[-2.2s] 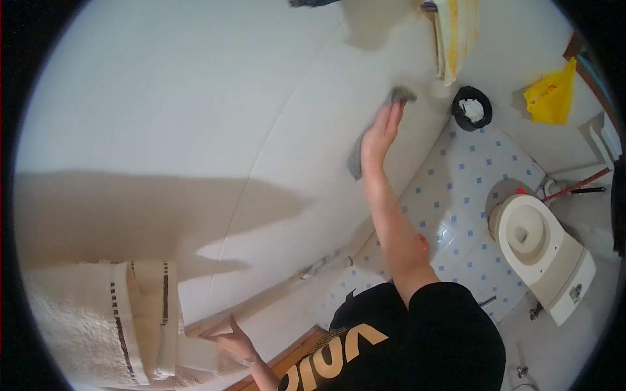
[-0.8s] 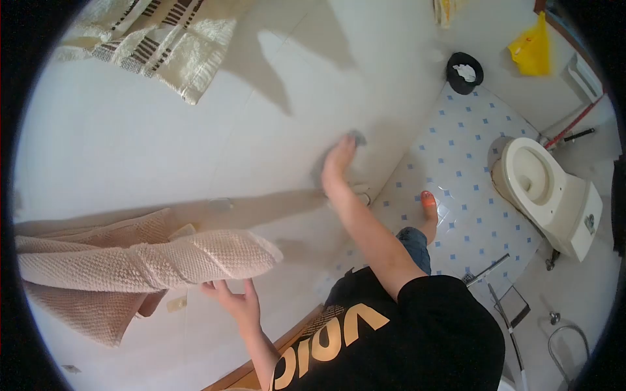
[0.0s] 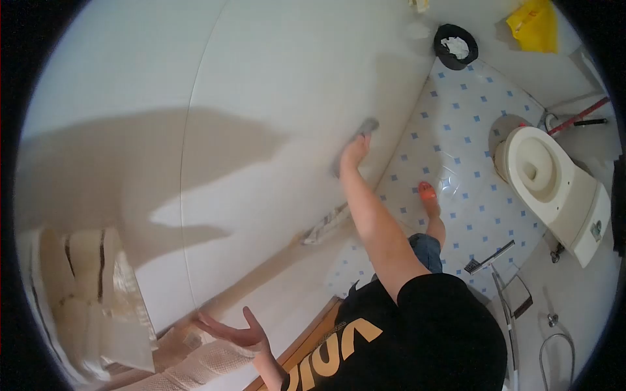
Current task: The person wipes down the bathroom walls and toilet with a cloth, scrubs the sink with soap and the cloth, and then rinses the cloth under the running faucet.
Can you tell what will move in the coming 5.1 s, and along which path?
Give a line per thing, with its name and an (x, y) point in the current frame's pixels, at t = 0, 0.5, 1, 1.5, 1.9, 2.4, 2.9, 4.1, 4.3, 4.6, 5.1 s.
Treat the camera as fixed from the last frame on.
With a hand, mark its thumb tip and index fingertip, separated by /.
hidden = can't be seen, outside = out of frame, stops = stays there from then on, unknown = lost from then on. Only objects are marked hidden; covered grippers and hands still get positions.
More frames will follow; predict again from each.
gray cleaning cloth: (358, 138) (363, 125) (376, 142) (342, 195) (315, 212) (308, 256) (238, 246) (324, 229) (295, 266) (233, 325) (233, 338)
left hand: (240, 310)/(202, 314) (240, 306)/(197, 325) (245, 310)/(193, 318) (249, 305)/(201, 306) (280, 320)/(257, 313) (327, 369)/(312, 365) (359, 382)/(347, 382) (343, 376)/(333, 376) (344, 370)/(333, 370) (349, 363)/(339, 364) (360, 358)/(352, 360)
right hand: (360, 136)/(365, 127) (365, 121)/(369, 119) (382, 128)/(377, 128) (343, 181)/(334, 180) (309, 194)/(304, 195) (291, 244)/(284, 244) (242, 252)/(226, 240) (318, 221)/(315, 219) (288, 261)/(288, 255) (236, 327)/(223, 321) (231, 333)/(230, 343)

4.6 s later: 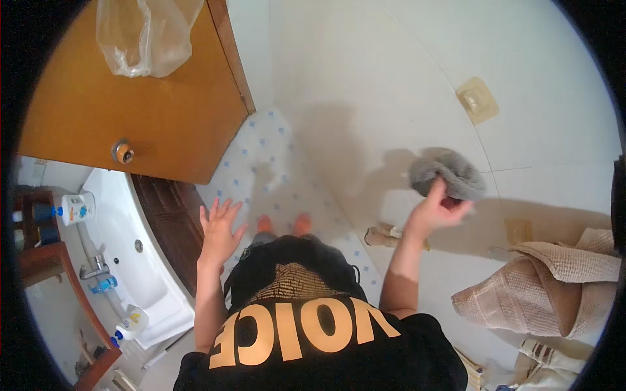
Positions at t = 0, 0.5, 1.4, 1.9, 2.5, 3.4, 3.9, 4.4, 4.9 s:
gray cleaning cloth: (446, 174) (414, 114) (396, 227) (378, 175) (311, 80) (318, 113) (374, 213) (342, 165) (328, 152)
left hand: (243, 227)/(238, 205) (244, 236)/(236, 218) (195, 265)/(186, 250) (156, 255)/(140, 251) (206, 272)/(194, 267) (247, 323)/(237, 317) (264, 341)/(257, 338) (263, 326)/(256, 323) (269, 331)/(265, 329)
right hand: (442, 178)/(462, 175) (424, 121)/(411, 101) (396, 232)/(397, 232) (382, 182)/(380, 177) (318, 89)/(316, 85) (322, 124)/(319, 119) (375, 220)/(378, 218) (346, 171)/(342, 165) (330, 160)/(328, 155)

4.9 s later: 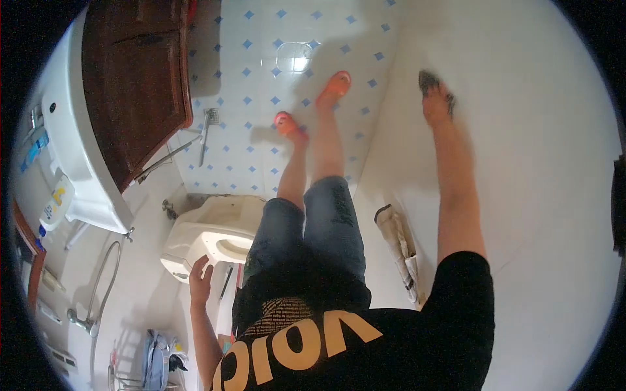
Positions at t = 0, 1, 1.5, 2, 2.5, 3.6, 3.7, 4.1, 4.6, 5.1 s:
gray cleaning cloth: (433, 89) (571, 113) (425, 238) (255, 338) (200, 330) hidden hidden hidden (569, 251) (449, 367)
left hand: (210, 267)/(206, 258) (198, 269)/(198, 263) (200, 229)/(201, 224) (150, 276)/(150, 247) (166, 334)/(152, 298) (555, 238)/(593, 164) (559, 166)/(572, 101) unknown
right hand: (426, 99)/(429, 91) (558, 127)/(554, 112) (436, 236)/(430, 228) (295, 364)/(263, 344) (206, 341)/(194, 326) unknown

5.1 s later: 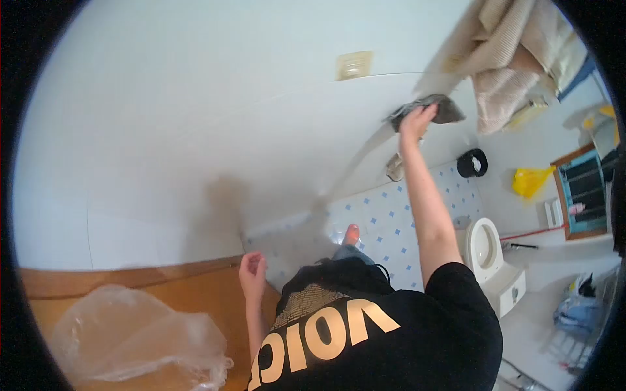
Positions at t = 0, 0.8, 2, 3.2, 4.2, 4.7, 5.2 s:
gray cleaning cloth: (428, 109) (466, 122) (469, 122) (461, 113) (496, 111) (483, 129) (476, 127)
left hand: (264, 260)/(261, 255) (347, 183)/(341, 179) (416, 98)/(412, 96) (428, 112)/(426, 109) (488, 96)/(484, 94) (486, 95)/(482, 96) (495, 99)/(492, 100)
right hand: (419, 106)/(435, 103) (454, 115)/(459, 113) (459, 117)/(469, 115) (443, 102)/(456, 106) (487, 112)/(495, 106) (480, 124)/(484, 122) (472, 124)/(477, 124)

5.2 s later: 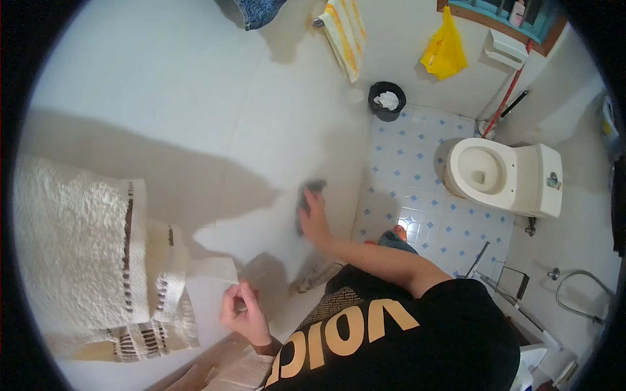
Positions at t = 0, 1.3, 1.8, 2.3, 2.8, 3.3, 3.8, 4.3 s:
gray cleaning cloth: (309, 199) (349, 116) (361, 61) (345, 169) (362, 73) (367, 118) outside outside
left hand: (244, 282)/(245, 283) (295, 76)/(294, 79) (295, 84)/(292, 80) (290, 92)/(288, 92) (303, 81)/(301, 81) (298, 85)/(299, 80) (301, 71)/(301, 68) (302, 68)/(300, 64)
right hand: (302, 211)/(308, 190) (338, 125)/(342, 113) (351, 69)/(356, 60) (347, 148)/(347, 152) (355, 79)/(359, 74) (367, 115)/(360, 111) outside outside

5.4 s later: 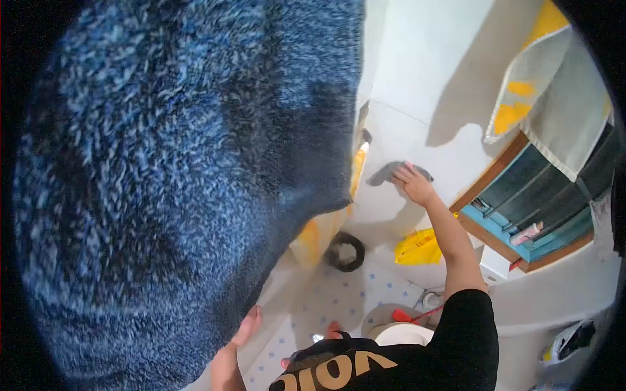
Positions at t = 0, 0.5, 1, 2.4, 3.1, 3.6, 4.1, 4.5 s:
gray cleaning cloth: (396, 173) (460, 84) (443, 152) (358, 83) (375, 91) (301, 135) (375, 70) (302, 4)
left hand: (248, 308)/(247, 313) (252, 306)/(251, 310) (252, 308)/(252, 309) (253, 309)/(250, 309) (253, 300)/(253, 304) (220, 337)/(200, 336) (221, 345)/(183, 359) (217, 347)/(180, 359)
right hand: (404, 187)/(392, 177) (446, 103)/(446, 87) (455, 172)/(450, 165) (348, 101)/(348, 95) (364, 94)/(368, 83) (276, 179)/(274, 141) (357, 78)/(366, 62) (271, 44)/(257, 10)

